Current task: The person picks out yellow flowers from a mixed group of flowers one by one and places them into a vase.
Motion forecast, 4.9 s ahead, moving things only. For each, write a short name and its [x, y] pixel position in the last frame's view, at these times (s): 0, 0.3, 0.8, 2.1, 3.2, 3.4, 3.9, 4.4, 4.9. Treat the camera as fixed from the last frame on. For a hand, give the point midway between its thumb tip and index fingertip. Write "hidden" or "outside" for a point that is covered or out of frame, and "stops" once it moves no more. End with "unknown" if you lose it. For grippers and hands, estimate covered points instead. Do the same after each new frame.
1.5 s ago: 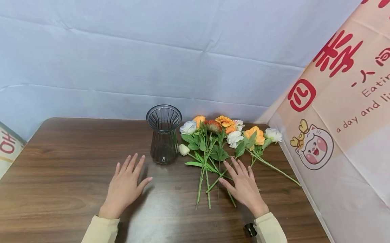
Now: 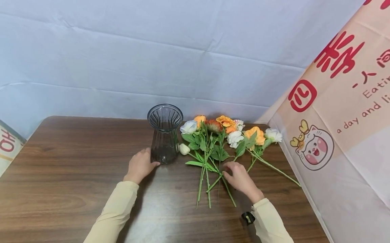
yellow-orange rose with leafy stem: [243, 148] [243, 148] [243, 148] [243, 149] [244, 144] [244, 142] [245, 137] [249, 133] [252, 127]
right hand: [227, 169] [229, 167] [239, 164] [241, 158] [242, 152] [243, 152] [243, 148] [240, 144] [244, 137]

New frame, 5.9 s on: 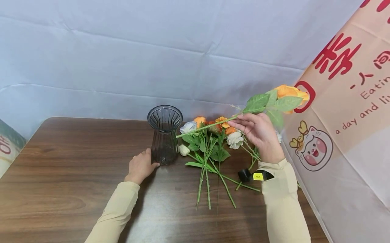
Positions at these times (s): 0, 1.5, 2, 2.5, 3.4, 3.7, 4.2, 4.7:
yellow-orange rose with leafy stem: [255, 109] [233, 92] [225, 90] [216, 91] [200, 95] [200, 95] [188, 101] [185, 110]
right hand: [245, 117] [219, 101] [210, 103] [203, 105] [191, 117] [193, 116] [190, 118] [195, 122]

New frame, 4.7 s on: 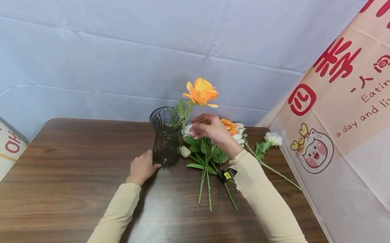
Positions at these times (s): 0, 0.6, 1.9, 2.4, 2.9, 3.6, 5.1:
right hand: [197, 123] [207, 129] [227, 160] [226, 164] [225, 167] [225, 165] [228, 165]

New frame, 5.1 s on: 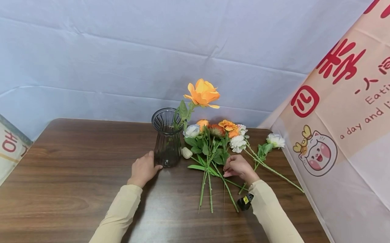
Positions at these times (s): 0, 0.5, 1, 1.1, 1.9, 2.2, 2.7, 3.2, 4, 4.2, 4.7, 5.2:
yellow-orange carnation with thin stem: [224, 147] [228, 146] [229, 145] [229, 145] [233, 146] stops
right hand: [229, 166] [232, 164] [232, 163] [232, 163] [234, 159] [233, 157] [232, 156] [230, 156] [230, 155] [229, 155] [228, 153] [228, 152]

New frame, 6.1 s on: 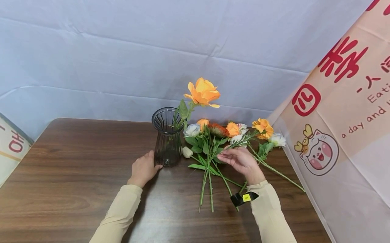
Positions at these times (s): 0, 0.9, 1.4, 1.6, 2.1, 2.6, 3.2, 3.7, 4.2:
yellow-orange carnation with thin stem: [233, 144] [236, 135] [237, 128] [238, 125] [241, 118] [243, 114] [244, 111] [244, 111] [241, 111]
right hand: [228, 151] [232, 139] [231, 132] [233, 129] [237, 120] [239, 116] [239, 113] [238, 111] [233, 111]

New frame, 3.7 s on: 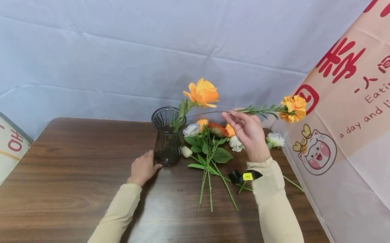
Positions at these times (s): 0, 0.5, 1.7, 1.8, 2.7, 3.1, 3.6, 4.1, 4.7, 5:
yellow-orange carnation with thin stem: [243, 111] [240, 110] [240, 109] [240, 109] [240, 101] [234, 101] [228, 103] [219, 107] [211, 108] [208, 107]
right hand: [237, 111] [232, 111] [232, 110] [232, 110] [229, 104] [223, 105] [215, 109] [206, 113] [196, 118] [195, 119]

